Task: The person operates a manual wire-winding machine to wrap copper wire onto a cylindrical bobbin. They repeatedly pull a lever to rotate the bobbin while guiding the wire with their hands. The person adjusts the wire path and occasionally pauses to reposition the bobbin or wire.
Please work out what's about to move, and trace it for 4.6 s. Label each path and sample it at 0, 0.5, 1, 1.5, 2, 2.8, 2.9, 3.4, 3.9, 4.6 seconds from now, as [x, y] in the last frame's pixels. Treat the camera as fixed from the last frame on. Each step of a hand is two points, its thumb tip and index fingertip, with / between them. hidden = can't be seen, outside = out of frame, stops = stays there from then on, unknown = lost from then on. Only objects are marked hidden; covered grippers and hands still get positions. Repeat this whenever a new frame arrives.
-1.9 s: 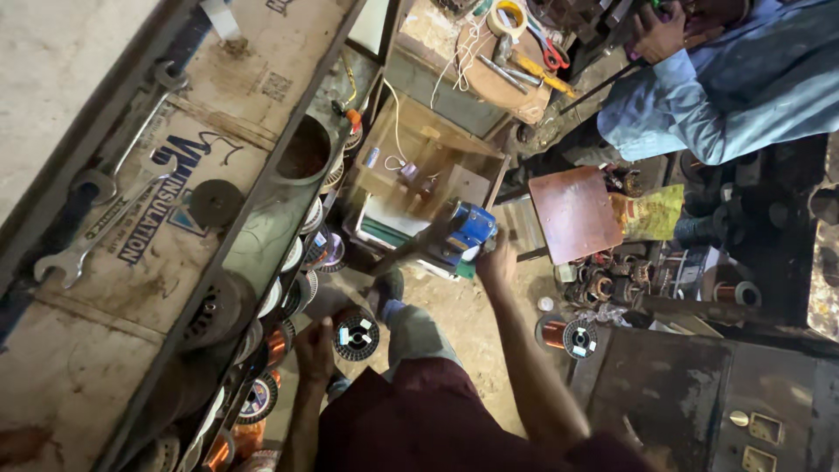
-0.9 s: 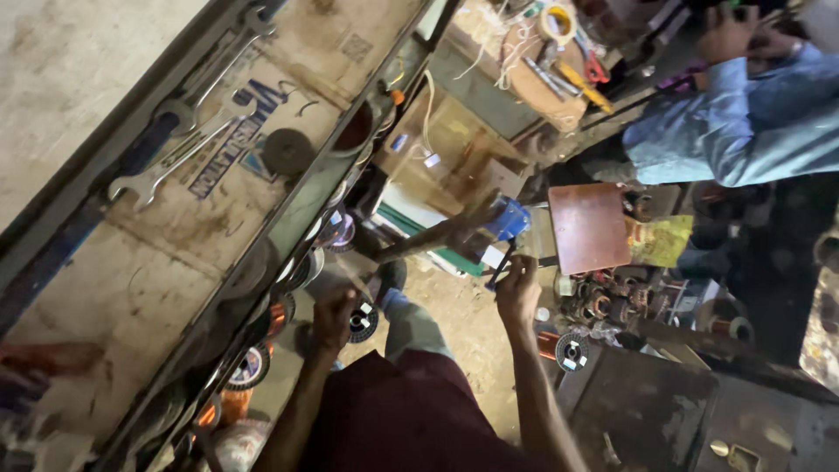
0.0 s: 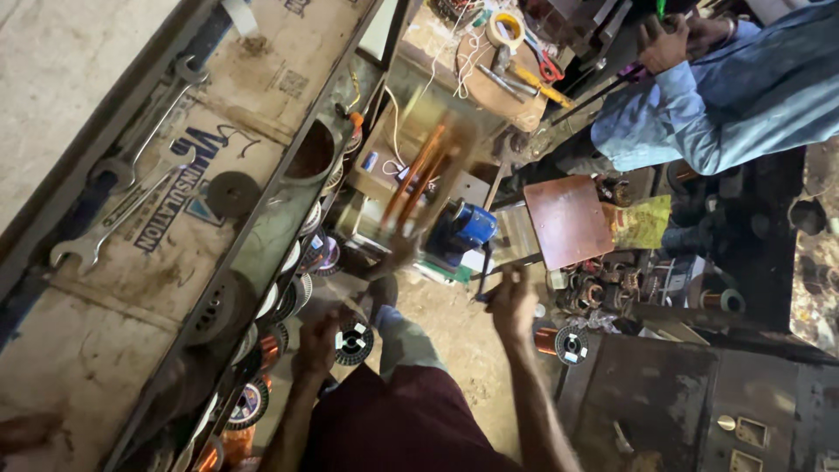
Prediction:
black crank handle of winding machine: [484, 275] [509, 212] [515, 251] [480, 261] [513, 220] [514, 223] [505, 214] [504, 261] [487, 251] [502, 224]
left hand: [334, 311]/[343, 326] [332, 314]/[342, 311] [334, 314]/[341, 314] [334, 315]/[339, 323] [336, 308]/[351, 310] [334, 308]/[343, 305] [334, 307]/[349, 313] [340, 300]/[336, 317] [339, 311]/[345, 314] [334, 309]/[347, 312]
right hand: [502, 272]/[505, 268] [513, 182]/[515, 189] [562, 221]/[556, 220] [485, 249]/[491, 245] [544, 178]/[535, 190] [548, 170]/[545, 180] [518, 185]/[516, 199] [541, 242]/[530, 246] [475, 244]/[493, 220] [507, 195]/[503, 207]

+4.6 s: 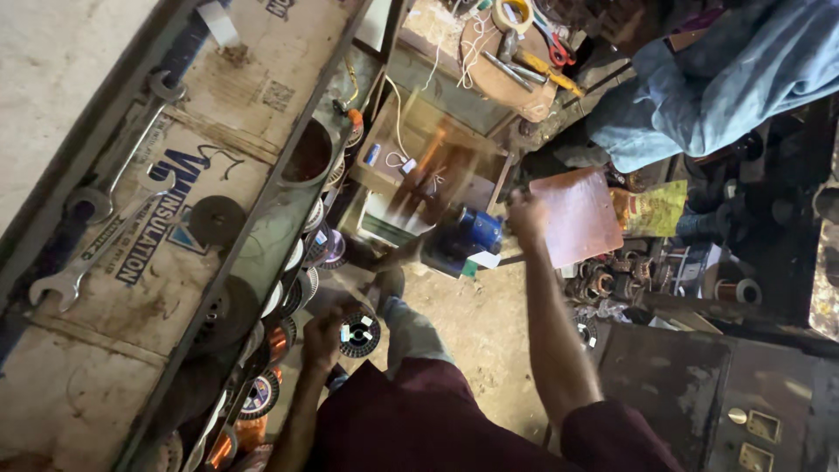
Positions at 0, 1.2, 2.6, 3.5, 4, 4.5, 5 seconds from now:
wooden winding frame with bobbins and copper coils: [426, 184] [439, 183] [417, 203] [412, 198] [417, 193] stops
black crank handle of winding machine: [509, 218] [488, 278] [486, 258] [500, 253] [514, 248] stops
left hand: [338, 308]/[351, 310] [343, 309]/[349, 315] [360, 260]/[351, 285] [303, 152]/[286, 138] [296, 157]/[284, 157] [294, 155]/[278, 153] [319, 131]/[318, 129]
right hand: [513, 188]/[510, 200] [496, 263]/[497, 266] [497, 231]/[496, 231] [434, 197]/[483, 146] [438, 188]/[484, 145] [438, 186]/[485, 135] [452, 174]/[481, 133]

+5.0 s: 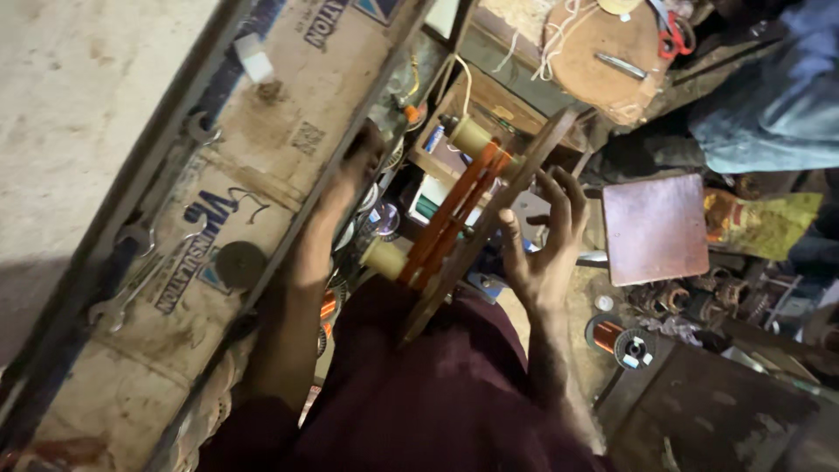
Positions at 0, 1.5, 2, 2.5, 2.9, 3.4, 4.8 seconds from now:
left hand: [371, 135]/[372, 132] [463, 201]/[474, 189] [450, 186]/[451, 177] [471, 193]/[469, 162] [454, 192]/[459, 185] [454, 188]/[453, 163] [451, 178]/[439, 136]
right hand: [502, 207]/[542, 167] [492, 229]/[500, 224] [477, 201]/[484, 190] [481, 190]/[484, 177] [474, 193]/[483, 182] [484, 192]/[489, 175] [468, 209]/[485, 192]

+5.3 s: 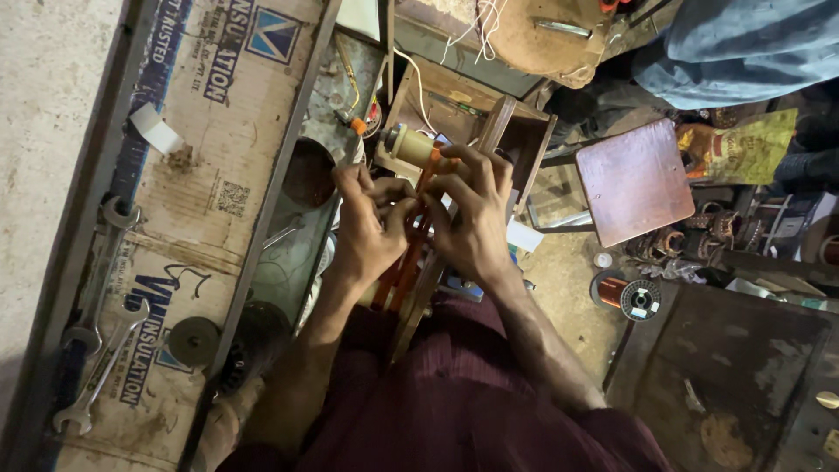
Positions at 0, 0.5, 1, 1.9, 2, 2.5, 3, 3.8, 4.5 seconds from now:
wooden winding frame with bobbins and copper coils: [418, 229] [418, 233] [420, 231] [462, 180] [455, 190] [443, 214] [450, 197] [439, 211] [430, 198]
black crank handle of winding machine: hidden hidden hidden [517, 260] [525, 254] [535, 268] [552, 210] [553, 253] [524, 278]
left hand: [412, 199]/[378, 177] [418, 192]/[387, 170] [380, 225]/[365, 203] [363, 317]/[366, 326] [363, 326]/[363, 332] [371, 313]/[372, 306] [368, 312]/[371, 324] [368, 317]/[375, 318] [365, 315]/[367, 331]
right hand: [431, 201]/[432, 187] [430, 206]/[431, 194] [502, 203]/[504, 191] [497, 265]/[534, 244] [500, 271]/[546, 248] [544, 267]/[547, 275] [566, 149]/[572, 164] [641, 229]/[611, 228] [551, 278]/[540, 283]

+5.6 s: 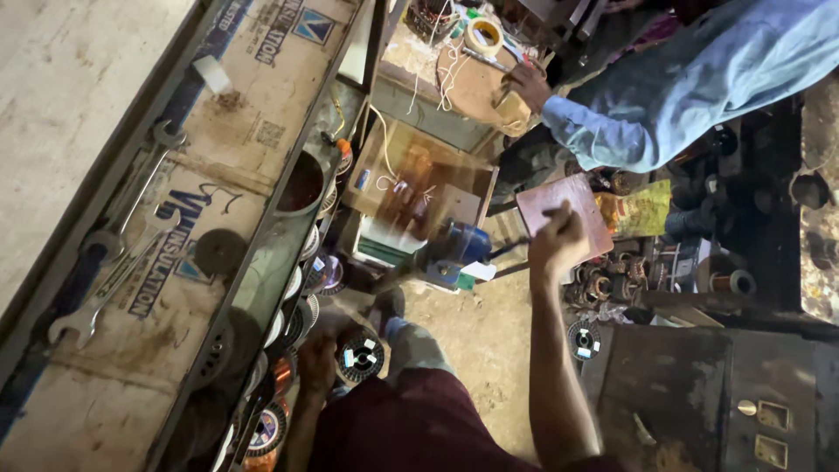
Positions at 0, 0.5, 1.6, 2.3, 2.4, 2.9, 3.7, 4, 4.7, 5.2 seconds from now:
wooden winding frame with bobbins and copper coils: [412, 197] [409, 196] [403, 209] [401, 214] [407, 213] [402, 212] [403, 202] [406, 207] [401, 210] [410, 206]
black crank handle of winding machine: [511, 246] [476, 284] [512, 263] [488, 289] [508, 269] [486, 261] [490, 257] [488, 287] [475, 283] [505, 233]
left hand: [332, 330]/[334, 342] [332, 330]/[334, 349] [335, 330]/[341, 325] [332, 329]/[335, 344] [333, 328]/[338, 340] [331, 330]/[332, 346] [334, 328]/[342, 334] [335, 321]/[339, 339] [329, 324]/[336, 336] [334, 322]/[338, 331]
right hand: [568, 205]/[549, 214] [487, 271]/[479, 281] [553, 234]/[535, 247] [513, 278]/[500, 283] [543, 244]/[525, 258] [476, 253]/[483, 249] [474, 244]/[480, 241] [518, 275]/[503, 280] [485, 267]/[479, 279] [535, 188]/[524, 201]

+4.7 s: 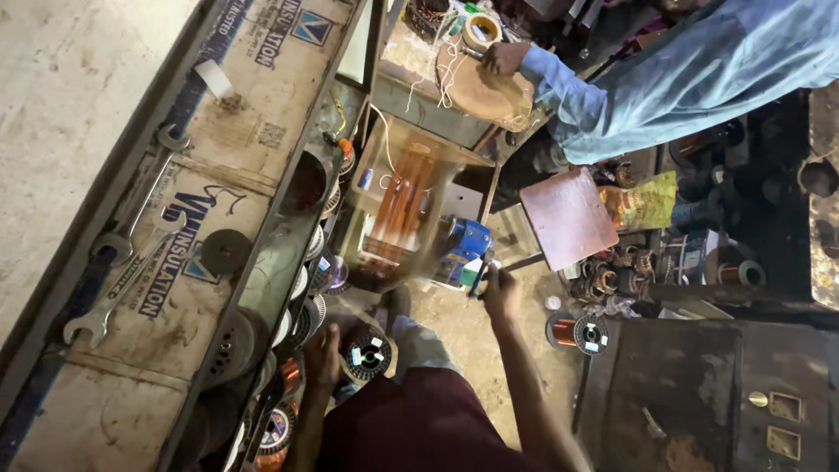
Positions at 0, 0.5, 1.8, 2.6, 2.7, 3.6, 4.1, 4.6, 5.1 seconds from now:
wooden winding frame with bobbins and copper coils: [404, 207] [413, 203] [402, 207] [405, 213] [403, 220] [402, 211] [399, 218] [400, 244] [407, 208]
black crank handle of winding machine: [480, 278] [508, 227] [480, 276] [498, 237] [495, 252] hidden hidden hidden hidden
left hand: [335, 322]/[343, 334] [340, 320]/[345, 329] [341, 321]/[342, 335] [341, 317]/[345, 322] [342, 315]/[345, 321] [350, 289]/[348, 306] [348, 298]/[348, 312] [361, 308]/[361, 291] [337, 244]/[333, 252]
right hand: [489, 262]/[483, 274] [537, 182]/[527, 195] [482, 267]/[483, 271] [520, 195]/[519, 199] [509, 209]/[509, 212] [466, 194]/[473, 181] [451, 206]/[479, 166] [453, 218]/[456, 183] [456, 211]/[454, 173]

